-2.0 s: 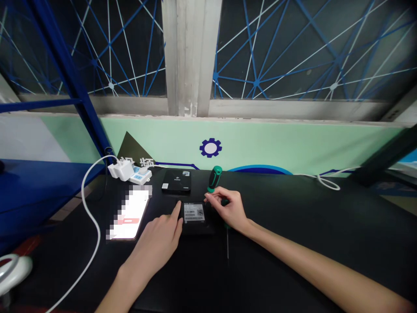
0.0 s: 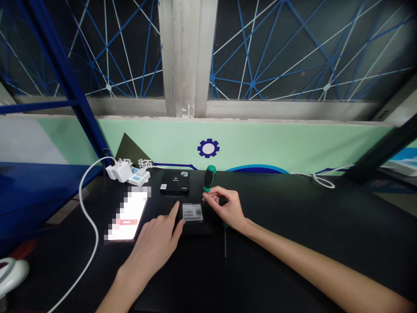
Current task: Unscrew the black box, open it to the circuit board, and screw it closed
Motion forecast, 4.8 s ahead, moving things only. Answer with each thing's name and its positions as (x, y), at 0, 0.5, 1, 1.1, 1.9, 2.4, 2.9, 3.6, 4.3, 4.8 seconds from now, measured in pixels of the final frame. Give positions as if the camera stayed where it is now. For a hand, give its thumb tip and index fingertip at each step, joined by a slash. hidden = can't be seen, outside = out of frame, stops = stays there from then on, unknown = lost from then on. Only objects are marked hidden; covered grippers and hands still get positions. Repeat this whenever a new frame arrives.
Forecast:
green and black screwdriver: (207, 189) (207, 189) (208, 190) (208, 191) (206, 189) (210, 187) (224, 184) (214, 196) (212, 211) (214, 213)
left hand: (180, 220)/(177, 201) (180, 219)/(177, 202) (180, 220)/(176, 202) (180, 220)/(177, 202) (180, 221)/(178, 202) (179, 221)/(176, 201) (173, 220)/(172, 201) stops
right hand: (204, 195)/(206, 198) (203, 195)/(207, 197) (202, 196)/(209, 200) (202, 196)/(209, 199) (203, 196)/(203, 197) (205, 193)/(207, 195) (215, 186)/(220, 167) (210, 186)/(215, 173) (205, 195)/(207, 192) (205, 197)/(204, 191)

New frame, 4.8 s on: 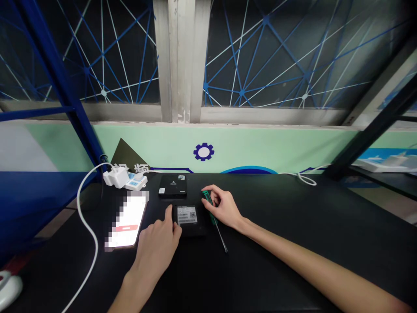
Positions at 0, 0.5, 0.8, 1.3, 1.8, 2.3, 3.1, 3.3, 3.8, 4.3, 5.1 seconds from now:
black box with white labels: (189, 221) (189, 221) (188, 221) (188, 220) (188, 220) (191, 222) (192, 216) (192, 209) (191, 204) (188, 217) (186, 216)
green and black screwdriver: (213, 214) (220, 213) (223, 222) (224, 225) (229, 228) stops
green and black screwdriver: (214, 222) (214, 222) (214, 222) (214, 222) (221, 227) stops
left hand: (173, 222)/(169, 206) (172, 222)/(169, 205) (173, 221)/(170, 204) (172, 221)/(167, 209) (172, 221)/(168, 209) (173, 222)/(171, 209) (174, 219)/(173, 202) (176, 213)/(176, 197) (164, 198)/(173, 192) (171, 211)/(176, 203) (174, 218)/(175, 203)
right hand: (204, 199)/(202, 193) (213, 199)/(210, 196) (210, 198)/(212, 204) (203, 209)/(200, 201) (214, 212)/(208, 208) (205, 212)/(202, 201) (199, 215)/(198, 199) (199, 208)/(198, 190) (204, 207)/(198, 195) (203, 244)/(196, 227) (205, 229)/(196, 228)

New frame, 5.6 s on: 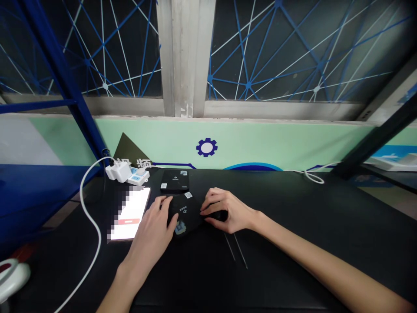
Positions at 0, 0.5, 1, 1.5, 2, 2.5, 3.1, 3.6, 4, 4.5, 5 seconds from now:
black box with white labels: (185, 214) (183, 215) (186, 216) (187, 215) (188, 215) (191, 217) (194, 216) (196, 215) (198, 205) (204, 191) (204, 184)
green and black screwdriver: (234, 233) (234, 233) (234, 233) (234, 233) (235, 225) (236, 226) stops
green and black screwdriver: (225, 233) (225, 233) (225, 233) (225, 233) (224, 225) stops
left hand: (174, 211)/(174, 199) (172, 211)/(168, 200) (175, 212)/(171, 199) (171, 211)/(170, 198) (174, 212)/(167, 198) (181, 217)/(170, 209) (173, 212)/(174, 212) (171, 199)/(174, 196) (170, 197)/(179, 183) (171, 199)/(179, 185) (175, 200)/(182, 187)
right hand: (207, 219)/(201, 219) (203, 212)/(196, 206) (205, 199)/(202, 199) (210, 209)/(209, 200) (215, 210)/(215, 203) (218, 209)/(219, 203) (202, 221)/(199, 212) (197, 238)/(192, 212) (205, 225)/(196, 206) (212, 206)/(201, 196) (206, 201)/(203, 187)

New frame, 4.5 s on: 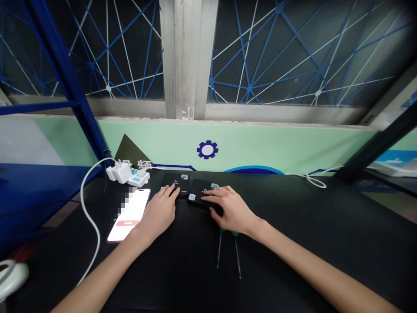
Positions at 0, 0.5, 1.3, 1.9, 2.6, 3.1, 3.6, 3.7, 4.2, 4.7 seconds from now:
black box with white labels: (203, 194) (204, 187) (205, 184) stops
black box with white labels: (177, 185) (178, 186) (179, 194) (180, 201) (188, 211) (192, 216) (192, 216) (192, 216) (191, 215) (196, 209)
green and black screwdriver: (222, 230) (222, 230) (222, 230) (222, 230) (221, 220) (219, 209) (218, 214) (218, 217) (221, 221) (221, 221)
left hand: (171, 201)/(179, 187) (175, 203)/(182, 189) (178, 196)/(183, 195) (178, 209)/(175, 190) (188, 211)/(182, 194) (192, 219)/(184, 197) (191, 221)/(181, 202) (190, 220)/(181, 203) (185, 206)/(180, 195) (181, 189)/(181, 185)
right hand: (211, 209)/(201, 199) (206, 204)/(202, 189) (206, 201)/(202, 187) (214, 203)/(222, 196) (223, 225)/(216, 201) (220, 212)/(214, 189) (220, 217)/(211, 192) (220, 221)/(210, 196) (219, 220)/(210, 200) (208, 202)/(209, 193)

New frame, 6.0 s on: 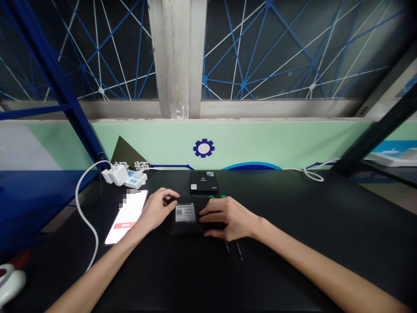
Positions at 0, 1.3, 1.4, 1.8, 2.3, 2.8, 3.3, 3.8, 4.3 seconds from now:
green and black screwdriver: (237, 243) (224, 187) (219, 182) (214, 186) (202, 186) (203, 188) stops
right hand: (204, 235)/(199, 226) (224, 173)/(232, 170) (225, 171)/(229, 166) (220, 178)/(221, 171) (195, 192)/(199, 189) (196, 196)/(202, 198) (198, 196)/(200, 201) (198, 195)/(197, 201) (196, 197)/(203, 201)

